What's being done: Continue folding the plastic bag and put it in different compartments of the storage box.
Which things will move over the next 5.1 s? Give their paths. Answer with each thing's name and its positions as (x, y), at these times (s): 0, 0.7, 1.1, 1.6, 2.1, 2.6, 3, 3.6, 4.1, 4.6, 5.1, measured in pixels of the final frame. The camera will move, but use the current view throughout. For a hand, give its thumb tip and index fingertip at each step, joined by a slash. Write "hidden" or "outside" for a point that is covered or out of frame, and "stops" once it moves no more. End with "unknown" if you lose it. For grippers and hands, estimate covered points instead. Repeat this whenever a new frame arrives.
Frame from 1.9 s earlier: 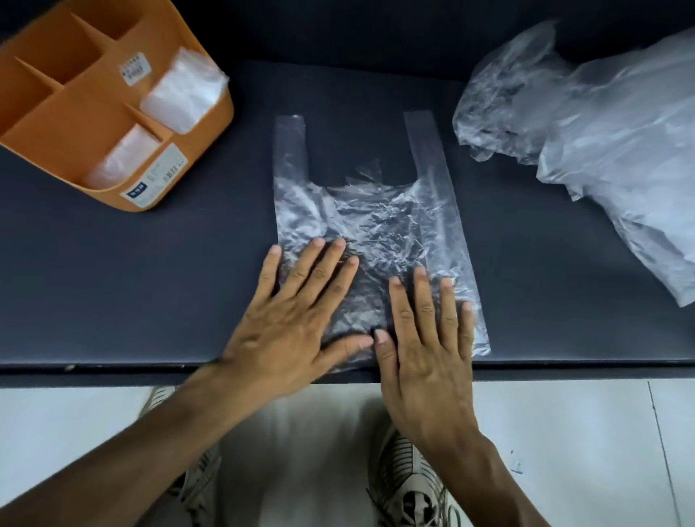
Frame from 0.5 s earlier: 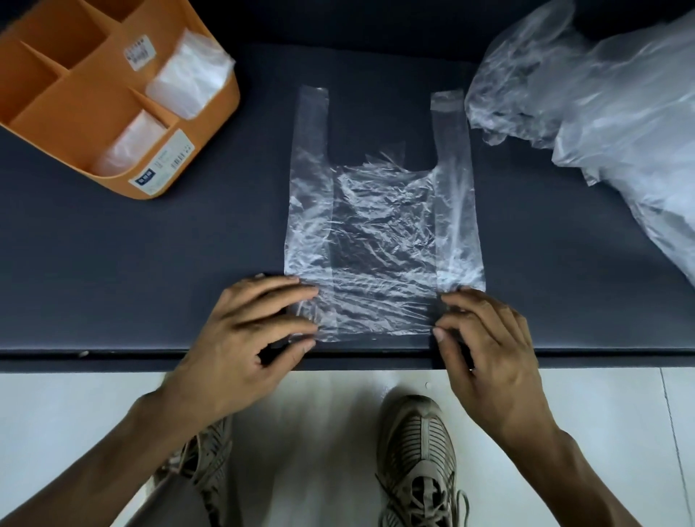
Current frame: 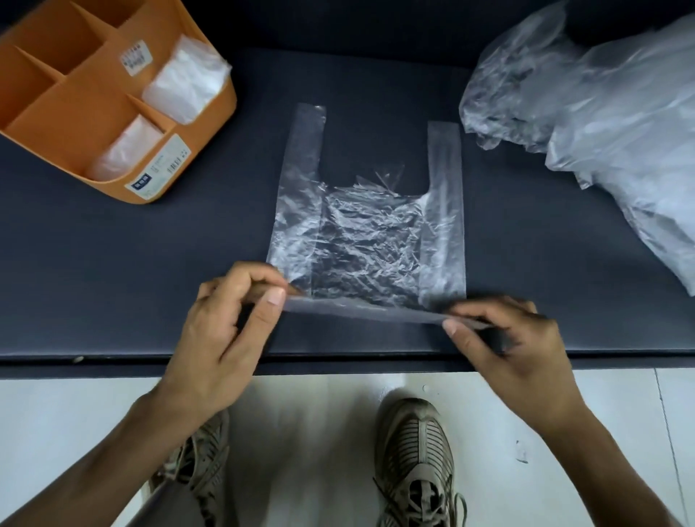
clear plastic bag: (367, 248) (362, 251) (354, 250) (346, 239) (350, 260) (348, 257) (339, 254) (349, 273) (350, 245) (344, 245) (358, 260)
left hand: (290, 298)/(292, 278) (287, 258)/(269, 276) (294, 308)/(299, 241) (282, 271)/(297, 252) (279, 249)/(273, 221) (308, 272)/(298, 224) (306, 291)/(291, 226) (264, 271)/(275, 245) (268, 224)/(252, 194) (274, 230)/(258, 235) (290, 245)/(272, 243)
right hand: (446, 315)/(446, 313) (447, 262)/(460, 275) (401, 311)/(412, 272) (434, 290)/(424, 275) (452, 246)/(451, 239) (419, 253)/(415, 233) (379, 287)/(394, 234) (408, 302)/(411, 260) (440, 241)/(443, 247) (432, 249)/(440, 255) (424, 259)/(449, 276)

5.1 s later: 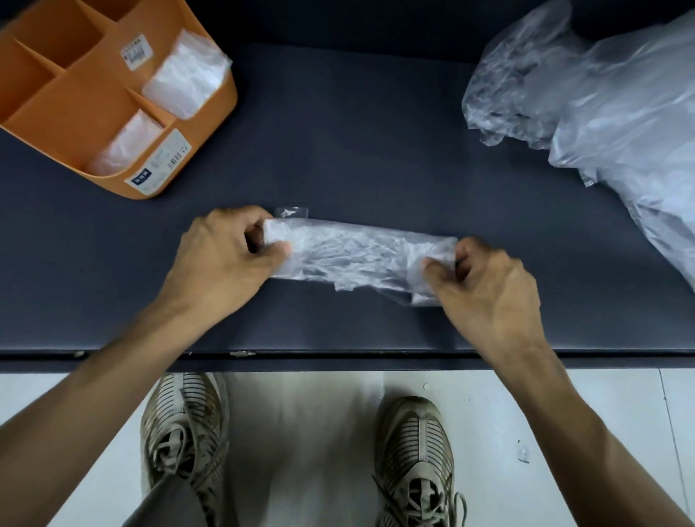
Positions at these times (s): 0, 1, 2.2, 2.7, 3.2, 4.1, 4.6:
clear plastic bag: (358, 258) (380, 239) (368, 231) (371, 232) (380, 221) (369, 229) (373, 224)
left hand: (291, 241)/(273, 240) (301, 283)/(323, 297) (362, 308)/(369, 293) (349, 282)/(361, 265) (363, 305)/(361, 261) (338, 257)/(351, 239) (376, 289)/(366, 235)
right hand: (426, 256)/(451, 274) (516, 210)/(510, 129) (364, 328)/(371, 284) (397, 284)/(395, 257) (385, 289)/(378, 279) (386, 262)/(398, 240) (387, 274)/(386, 254)

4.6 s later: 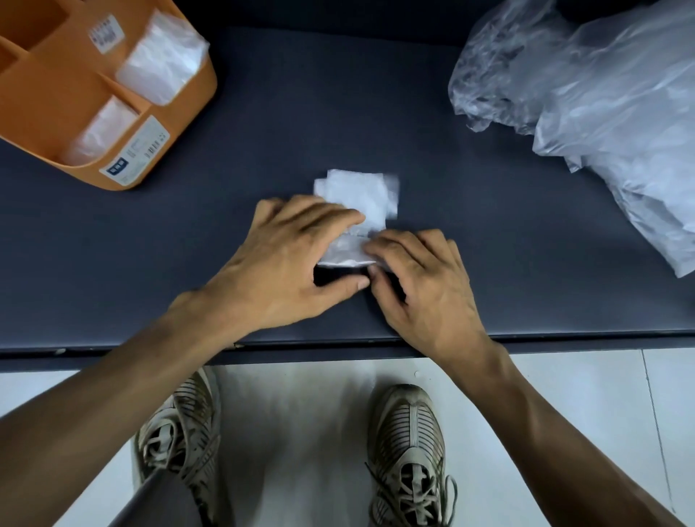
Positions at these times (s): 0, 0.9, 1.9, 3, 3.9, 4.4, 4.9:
clear plastic bag: (359, 212) (360, 224) (345, 232) (297, 186) (140, 119) stops
orange storage box: (93, 71) (93, 71) (82, 62) (328, 139) (129, 61) (136, 67) (136, 67)
clear plastic bag: hidden hidden hidden hidden hidden (582, 94) (427, 183)
left hand: (364, 277)/(353, 224) (337, 216)/(341, 218) (130, 183)/(125, 161) (291, 244)/(289, 220) (210, 182)/(201, 151) (302, 202)/(278, 157) (336, 255)/(348, 221)
right hand: (375, 262)/(373, 243) (384, 219)/(399, 200) (372, 229)/(370, 237) (341, 257)/(325, 222) (399, 226)/(380, 198) (516, 191)/(546, 145) (393, 251)/(387, 226)

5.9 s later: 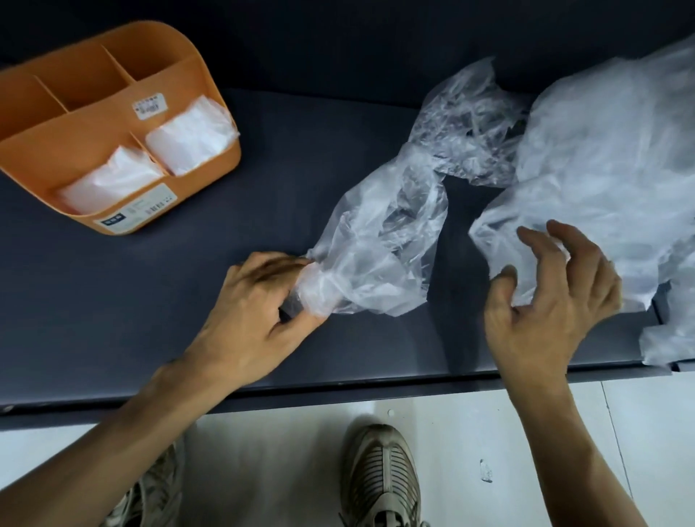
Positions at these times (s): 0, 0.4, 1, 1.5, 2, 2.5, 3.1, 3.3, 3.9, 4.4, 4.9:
clear plastic bag: (378, 241) (323, 243) (311, 267) (315, 230) (284, 255) (289, 260) (306, 259) (305, 291) (307, 299) (297, 309) (296, 311)
pile of translucent plastic bags: (603, 190) (546, 204) stops
left hand: (323, 299)/(324, 290) (310, 260)/(313, 265) (265, 261)/(251, 247) (281, 261)/(241, 210) (242, 251)/(250, 245) (223, 242)/(227, 239) (220, 249)/(214, 242) (232, 261)/(222, 237) (193, 215)/(185, 244) (188, 248)/(176, 237) (198, 247)/(204, 232)
right hand: (507, 278)/(517, 239) (384, 282)/(411, 216) (388, 284)/(405, 253) (378, 262)/(393, 275) (355, 304)/(349, 271) (387, 287)/(395, 262) (403, 274)/(408, 255) (371, 297)/(374, 326) (420, 225)/(399, 247) (417, 236)/(424, 225) (436, 233)/(440, 225)

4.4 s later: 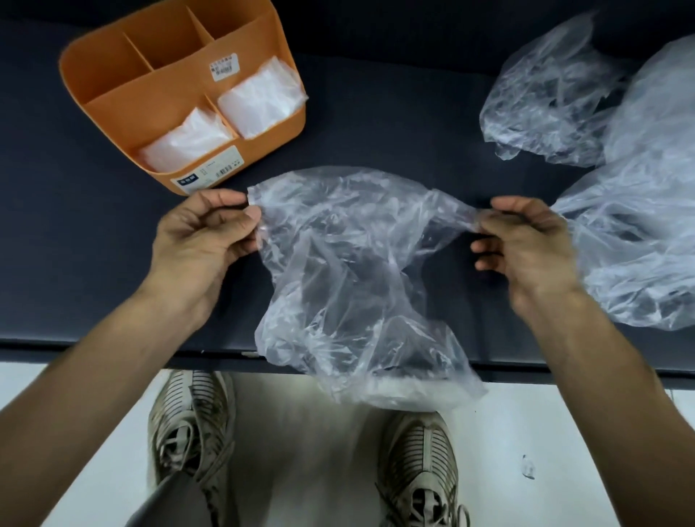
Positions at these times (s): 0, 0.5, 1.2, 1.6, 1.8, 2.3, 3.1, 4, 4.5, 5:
clear plastic bag: (353, 280) (354, 284) (352, 287) (375, 295) (374, 295) (373, 326) (375, 335) (431, 292) (427, 293) (410, 285)
left hand: (254, 211)/(244, 199) (263, 212)/(271, 196) (346, 225)/(328, 195) (312, 260)/(331, 222) (310, 251)/(337, 214) (327, 243)/(343, 229) (349, 253)/(360, 237) (302, 214)/(299, 237) (265, 221)/(270, 224) (257, 190)/(261, 212)
right hand: (483, 214)/(493, 203) (507, 211)/(511, 204) (411, 240)/(402, 248) (472, 262)/(479, 237) (451, 249)/(452, 239) (474, 270)/(473, 265) (416, 248)/(410, 257) (504, 209)/(493, 225) (505, 204)/(493, 214) (505, 206)/(497, 219)

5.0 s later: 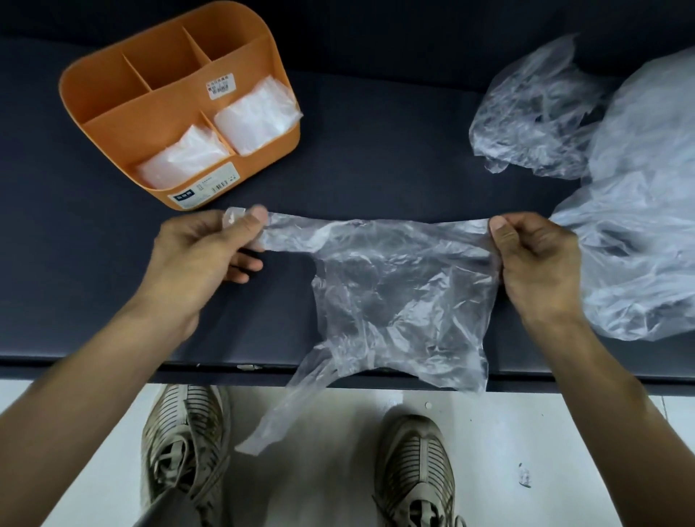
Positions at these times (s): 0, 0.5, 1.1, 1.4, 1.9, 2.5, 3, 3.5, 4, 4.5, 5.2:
orange storage box: (185, 105) (185, 105) (185, 105) (185, 105) (185, 105) (152, 109) (157, 113) stops
clear plastic bag: (404, 296) (414, 259) (407, 253) (407, 247) (407, 266) (409, 267) (405, 280) (393, 269) (379, 264) (386, 257) (373, 257)
left hand: (253, 205)/(257, 226) (250, 201)/(248, 208) (302, 356)/(315, 324) (295, 325)/(306, 298) (284, 294)/(272, 264) (235, 221)/(220, 167) (324, 289)/(307, 241) (339, 277)/(318, 212) (361, 378)/(369, 294) (325, 328)/(327, 324) (295, 278)/(301, 298)
right hand: (495, 218)/(487, 230) (525, 177)/(498, 207) (494, 321)/(494, 340) (497, 324)/(512, 315) (520, 309)/(518, 312) (432, 330)/(443, 308) (400, 340)/(419, 311) (414, 341)/(438, 290) (417, 357)/(450, 295) (435, 354)/(457, 301) (476, 276)/(467, 289)

